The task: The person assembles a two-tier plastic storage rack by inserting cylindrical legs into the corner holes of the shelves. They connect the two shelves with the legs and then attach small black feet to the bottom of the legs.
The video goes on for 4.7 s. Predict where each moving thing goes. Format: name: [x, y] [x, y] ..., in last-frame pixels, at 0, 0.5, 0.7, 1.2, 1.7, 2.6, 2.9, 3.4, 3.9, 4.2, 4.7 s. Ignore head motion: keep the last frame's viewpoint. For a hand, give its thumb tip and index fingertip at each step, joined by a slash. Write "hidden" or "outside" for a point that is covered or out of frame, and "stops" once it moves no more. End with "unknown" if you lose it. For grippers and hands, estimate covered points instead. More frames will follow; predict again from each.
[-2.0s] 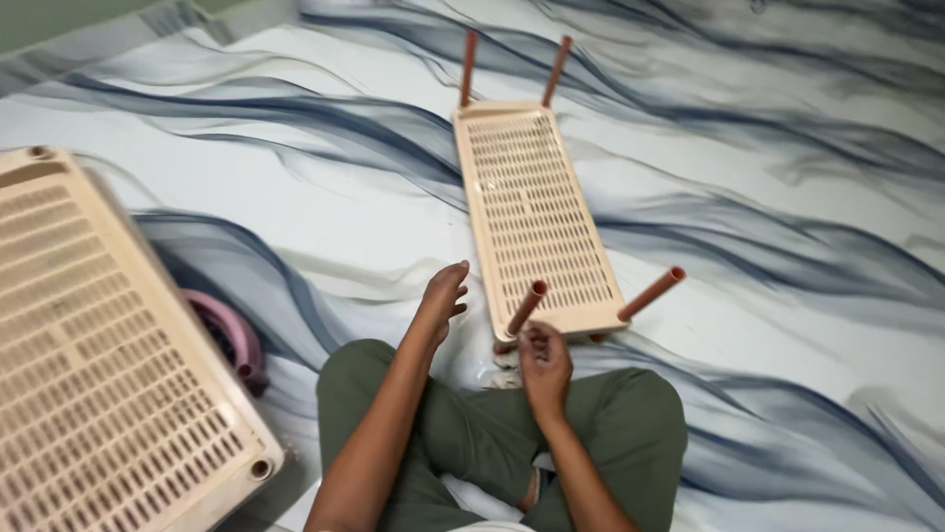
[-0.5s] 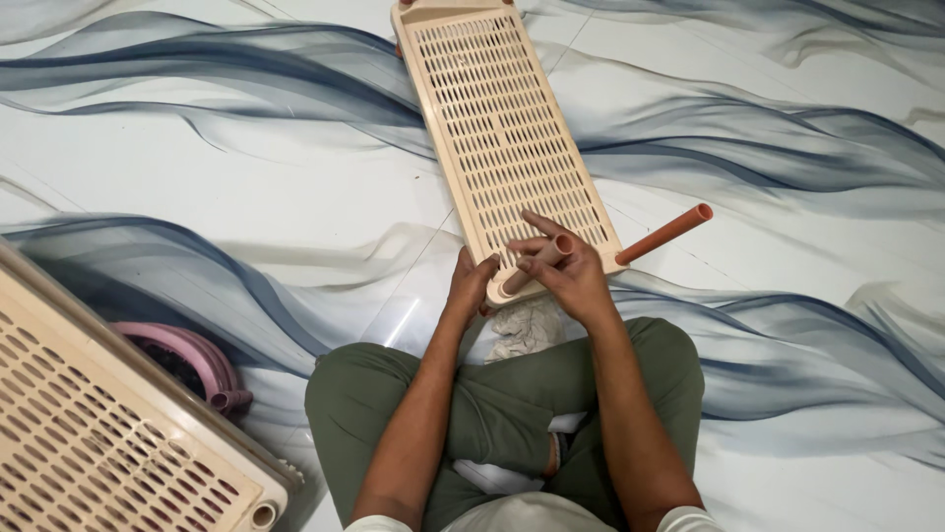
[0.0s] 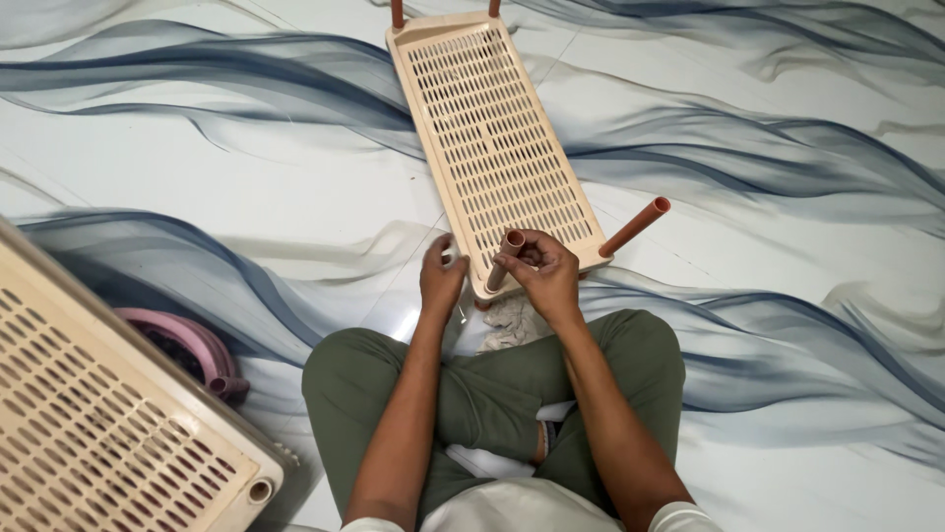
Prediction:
beige slotted plastic shelf with feet: [495, 151] [483, 173] [483, 173] [483, 173] [483, 173] [483, 173] [483, 173] [480, 165] [442, 166] [438, 189] [438, 189]
reddish-brown plastic tube leg: [503, 262] [500, 263] [509, 250] [386, 262] [140, 522] [208, 509] stops
reddish-brown plastic tube leg: [633, 228] [633, 228] [633, 228] [633, 228] [633, 228] [633, 228] [633, 228] [587, 250] [520, 259] [519, 256] [510, 260]
left hand: [467, 260]/[451, 237] [494, 288]/[490, 265] [498, 287]/[496, 262] [337, 294]/[331, 274] outside [264, 424]/[253, 399] [527, 332]/[522, 291] [502, 298]/[511, 275] [502, 298]/[500, 274] [502, 296]/[495, 272] [508, 279]/[514, 250]
right hand: [502, 259]/[510, 239] [498, 258]/[504, 233] [515, 243]/[523, 213] [445, 249]/[444, 227] [192, 468]/[175, 449] [407, 301]/[412, 289] [610, 268]/[640, 257] [587, 214]/[586, 235] [503, 232]/[516, 252] [514, 251]/[532, 236] [513, 258]/[521, 242]

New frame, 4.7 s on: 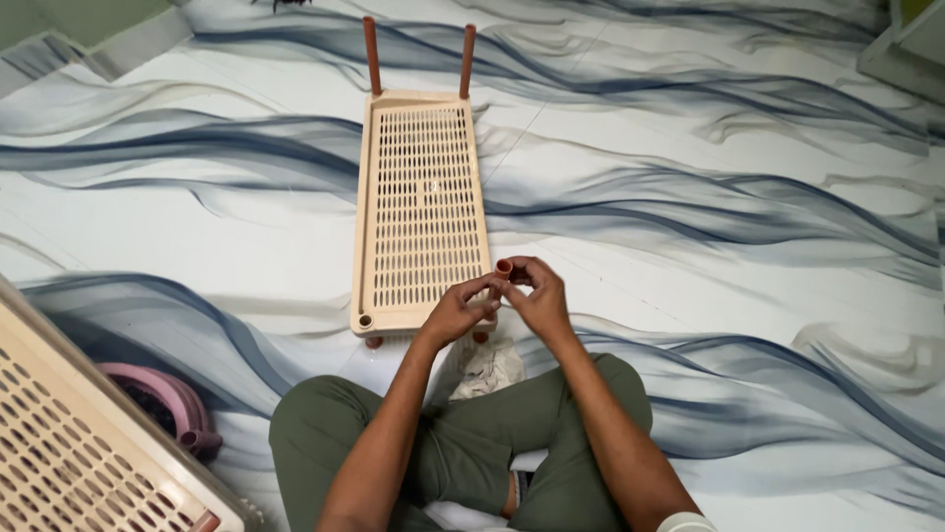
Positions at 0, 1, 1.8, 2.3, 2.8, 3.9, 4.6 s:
beige slotted plastic shelf with feet: [422, 207] [422, 207] [415, 253] [418, 251] [413, 246] stops
reddish-brown plastic tube leg: [498, 288] [511, 304] [506, 310] [509, 309] [514, 312] [524, 312] [530, 315]
left hand: [494, 304]/[500, 276] [503, 334]/[507, 325] [510, 341]/[510, 339] [515, 341]/[515, 332] [518, 345]/[514, 340] [521, 342]/[521, 327] [531, 346]/[524, 332]
right hand: [498, 280]/[505, 265] [493, 281]/[491, 282] [491, 295]/[483, 289] [493, 296]/[486, 288] [503, 295]/[499, 282] [510, 289]/[514, 277] [537, 311]/[547, 302]

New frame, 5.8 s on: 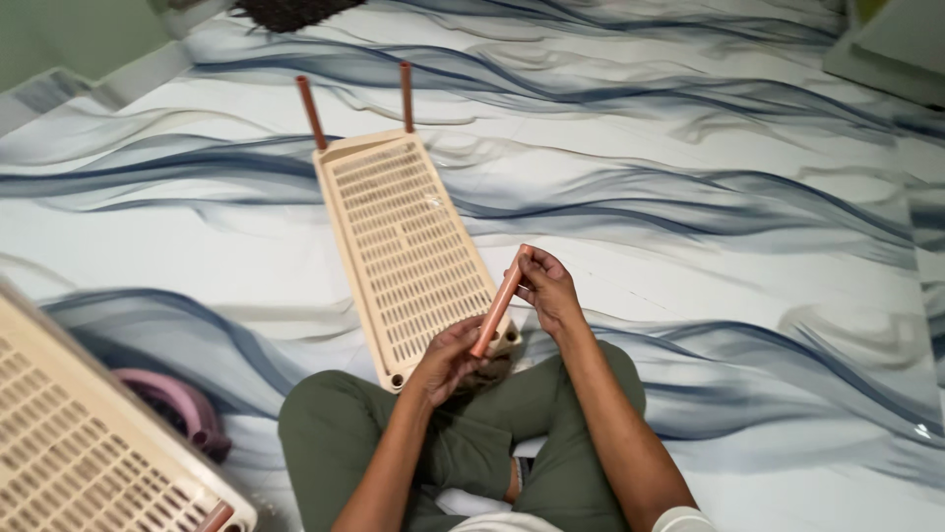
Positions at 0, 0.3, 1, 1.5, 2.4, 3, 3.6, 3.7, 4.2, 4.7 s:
beige slotted plastic shelf with feet: [409, 251] [409, 251] [409, 251] [409, 251] [413, 221] [383, 224] [415, 225] [421, 219] [422, 215] [375, 218]
reddish-brown plastic tube leg: [501, 301] [373, 312] [191, 509] [200, 517] stops
reddish-brown plastic tube leg: [406, 96] [406, 96] [406, 96] [406, 96] [406, 96] [406, 96] [406, 96] [406, 96] [406, 96] [486, 293]
left hand: [473, 331]/[486, 319] [303, 346]/[312, 343] outside outside [384, 293]/[355, 268] [413, 293]/[382, 257] [374, 282]/[379, 258] [370, 280]/[353, 256] [418, 291]/[411, 253] [427, 299]/[396, 263]
right hand: [524, 257]/[521, 252] [409, 277]/[407, 276] [190, 484]/[174, 468] [183, 451]/[159, 456] [489, 279]/[491, 276] [455, 254]/[453, 263] [452, 251]/[449, 265] [466, 275]/[464, 282] [577, 265]/[601, 258] [464, 265]/[464, 266]

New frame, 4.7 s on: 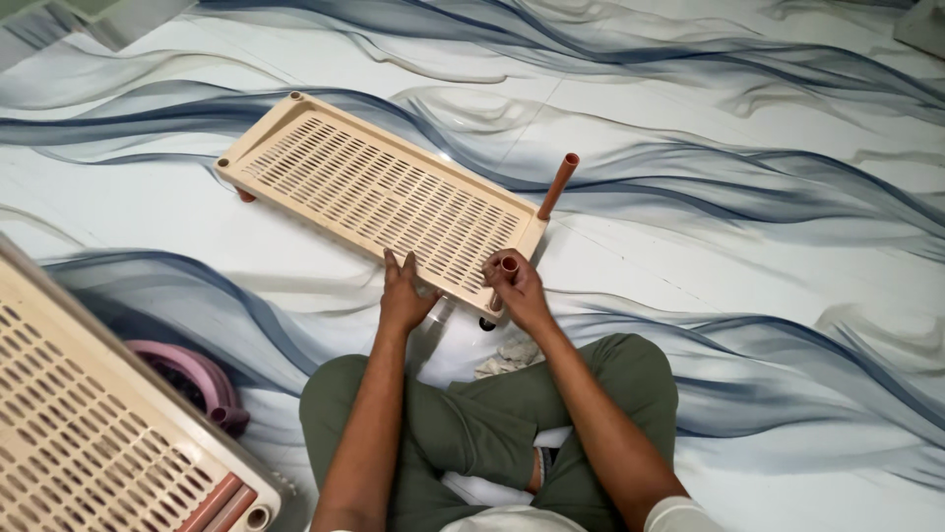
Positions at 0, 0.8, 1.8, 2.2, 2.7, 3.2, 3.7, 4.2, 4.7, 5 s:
beige slotted plastic shelf with feet: [387, 202] [369, 220] stops
reddish-brown plastic tube leg: [502, 284] [470, 301] [462, 303] [465, 304] [468, 297] [395, 288] [172, 497] [199, 493] [190, 491] [190, 491]
left hand: [441, 293]/[408, 252] [443, 307]/[393, 259] [464, 328]/[460, 303] [461, 331]/[471, 317] [463, 325]/[470, 299] [354, 338]/[346, 317] outside outside outside [198, 362]/[292, 306]
right hand: [489, 266]/[488, 265] [457, 303]/[474, 284] [453, 309]/[454, 289] [453, 318]/[446, 272] [464, 305]/[458, 277] [435, 275]/[425, 263] [167, 505]/[142, 492] [183, 490]/[148, 488] [176, 452]/[189, 369] [297, 391]/[261, 362]

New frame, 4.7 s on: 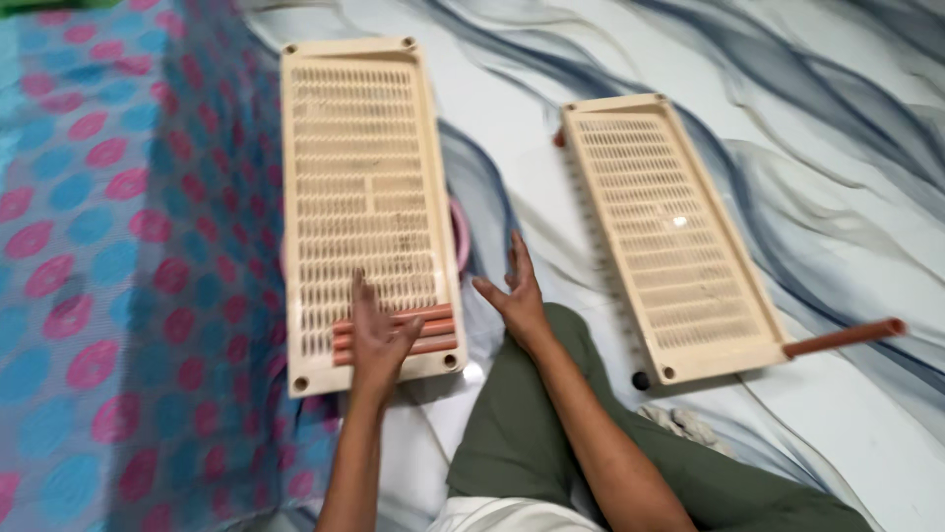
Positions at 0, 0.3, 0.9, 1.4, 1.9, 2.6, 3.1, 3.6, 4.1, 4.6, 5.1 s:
beige slotted plastic shelf with feet: [667, 233] [667, 233] [667, 233] [688, 233] [721, 235] stops
reddish-brown plastic tube leg: [843, 337] [843, 337] [843, 337] [807, 360] [759, 353] [741, 356] [750, 357] [745, 353] [755, 357] [759, 360] [762, 362]
left hand: [413, 323]/[359, 278] [528, 237]/[599, 247] [737, 299]/[738, 290] [698, 363]/[734, 351] [694, 374]/[711, 353] [714, 371]/[729, 353] [718, 373]/[726, 355] [720, 374]/[729, 355] [737, 375]/[751, 358] [734, 378]/[743, 366] [735, 380]/[742, 368]
right hand: [479, 280]/[514, 237] [565, 305]/[566, 268] [817, 359]/[824, 355] [839, 326]/[824, 338] [761, 328]/[759, 334] [768, 344]/[791, 330] [779, 349]/[797, 330] [774, 346]/[799, 329] [775, 353]/[796, 333] [779, 353]/[806, 334] [781, 350]/[806, 339]

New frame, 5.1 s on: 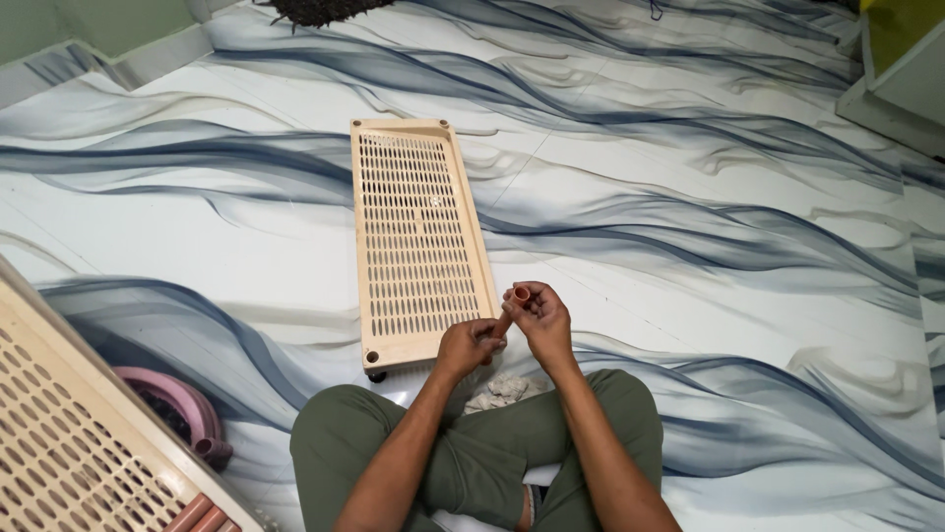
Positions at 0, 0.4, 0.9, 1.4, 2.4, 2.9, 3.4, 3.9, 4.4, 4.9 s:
reddish-brown plastic tube leg: [509, 315] [504, 308] [509, 312] [511, 296] [158, 454] outside outside stops
left hand: [503, 345]/[501, 330] [503, 341]/[501, 323] [499, 347]/[498, 328] [498, 345]/[497, 329] outside outside outside [391, 325]/[375, 307] [460, 347]/[469, 320] [469, 329]/[466, 295]
right hand: [507, 305]/[517, 283] [504, 302]/[507, 284] [514, 300]/[518, 275] [530, 270]/[538, 252] [166, 435]/[167, 394] [164, 525]/[145, 508] [200, 416]/[190, 411] [464, 297]/[461, 289] [490, 352]/[495, 335] [498, 329]/[498, 327]

